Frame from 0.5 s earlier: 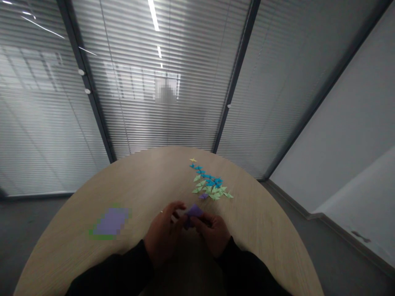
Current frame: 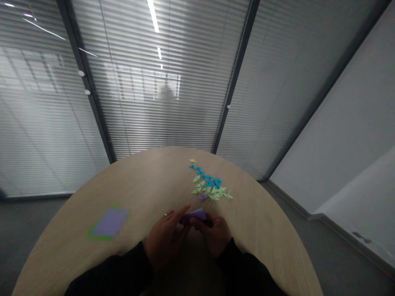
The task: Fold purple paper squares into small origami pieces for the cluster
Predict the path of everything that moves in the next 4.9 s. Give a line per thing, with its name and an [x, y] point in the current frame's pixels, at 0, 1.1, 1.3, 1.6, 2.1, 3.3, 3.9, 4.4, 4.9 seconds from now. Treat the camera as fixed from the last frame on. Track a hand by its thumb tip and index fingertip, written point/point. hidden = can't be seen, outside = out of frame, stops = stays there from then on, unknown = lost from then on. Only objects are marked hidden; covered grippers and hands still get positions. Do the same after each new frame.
purple paper square: [194, 216] [191, 217] [187, 214] [186, 216] [185, 216] [190, 214] [192, 212] stops
left hand: [186, 225]/[190, 206] [183, 213]/[185, 227] [181, 210]/[184, 224] [174, 207]/[176, 201] [174, 218]/[182, 210] [183, 217]/[179, 203] [187, 215]/[185, 215] [185, 215]/[186, 212] [186, 219]/[192, 210]
right hand: [190, 219]/[191, 220] [189, 224]/[192, 228] [197, 211]/[199, 214] [196, 216]/[195, 215] [201, 222]/[191, 218] [193, 216]/[193, 218] stops

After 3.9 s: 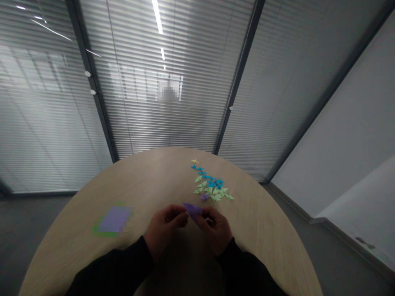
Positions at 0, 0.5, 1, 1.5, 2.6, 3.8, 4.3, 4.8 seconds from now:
purple paper square: [193, 211] [194, 213] [195, 213] [195, 215] [189, 220] [193, 219] [192, 210] [188, 215]
left hand: [188, 214]/[187, 214] [186, 214]/[188, 212] [188, 218]/[193, 210] [188, 219]/[194, 210] [188, 215]/[189, 210] [189, 214]/[186, 219] [190, 215]/[190, 219] [191, 219]/[190, 222]

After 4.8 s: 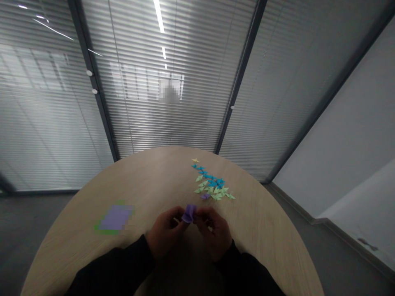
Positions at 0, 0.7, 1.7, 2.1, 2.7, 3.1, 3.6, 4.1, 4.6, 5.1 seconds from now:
left hand: [192, 218]/[191, 221] [191, 215]/[189, 222] [194, 222]/[189, 227] [193, 225]/[192, 231] [188, 214]/[187, 221] [191, 216]/[190, 225] [186, 208]/[187, 219] [187, 211]/[186, 215] [194, 220]/[191, 225] [192, 214]/[191, 219]
right hand: [196, 216]/[195, 216] [194, 218]/[193, 220] [192, 218]/[191, 219] [196, 213]/[197, 220] [194, 213]/[195, 220] [194, 212]/[195, 219] [191, 221]/[194, 210] [191, 223]/[190, 216] [197, 215]/[197, 208] [195, 212]/[195, 209]

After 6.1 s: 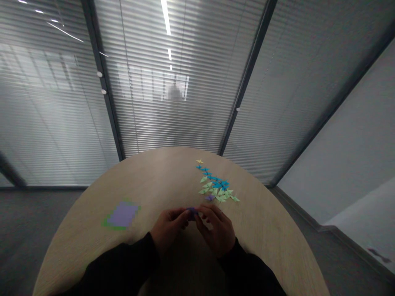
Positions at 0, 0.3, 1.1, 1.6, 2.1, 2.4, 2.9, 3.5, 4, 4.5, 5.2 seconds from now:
purple paper square: [192, 213] [192, 213] [193, 216] [193, 216] [194, 215] [194, 216] [194, 218] [194, 221] [193, 220] [196, 212] [196, 212]
right hand: [198, 215]/[194, 212] [198, 213]/[194, 208] [199, 218]/[194, 216] [198, 221]/[190, 217] [198, 219]/[191, 216] [202, 215]/[200, 214] [197, 216]/[198, 221] [195, 218]/[198, 224] [197, 218]/[197, 220] [200, 219]/[198, 218] [198, 215]/[201, 216]

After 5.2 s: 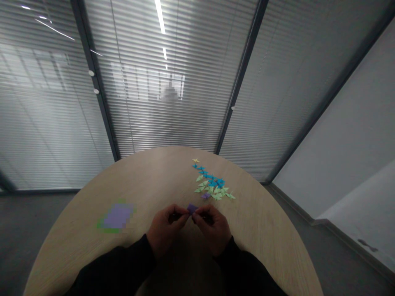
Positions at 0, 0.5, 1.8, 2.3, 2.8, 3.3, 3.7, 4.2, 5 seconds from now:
left hand: [190, 214]/[187, 216] [190, 214]/[184, 205] [191, 213]/[192, 216] [189, 211]/[191, 213] [189, 211]/[191, 214] [188, 211]/[189, 216] [189, 213]/[190, 219] [186, 210]/[187, 214] [189, 215]/[189, 212]
right hand: [193, 214]/[197, 215] [192, 212]/[199, 213] [196, 212]/[194, 211] [196, 213]/[191, 212] [195, 216]/[188, 215] [197, 210]/[195, 209] [190, 218]/[191, 223] [189, 220]/[189, 217] [196, 216]/[194, 213]

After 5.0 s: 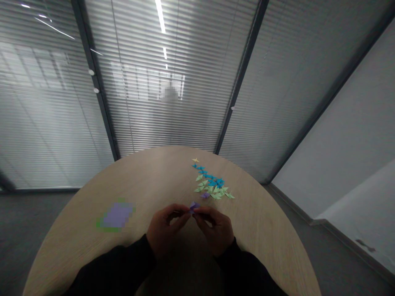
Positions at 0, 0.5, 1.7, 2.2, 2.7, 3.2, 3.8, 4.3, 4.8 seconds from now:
purple paper square: [193, 209] [193, 208] [192, 210] [189, 212] [186, 213] [188, 214] stops
right hand: [195, 216]/[193, 212] [195, 213]/[194, 213] [194, 213]/[197, 207] [196, 213]/[191, 212] [194, 218]/[187, 215] stops

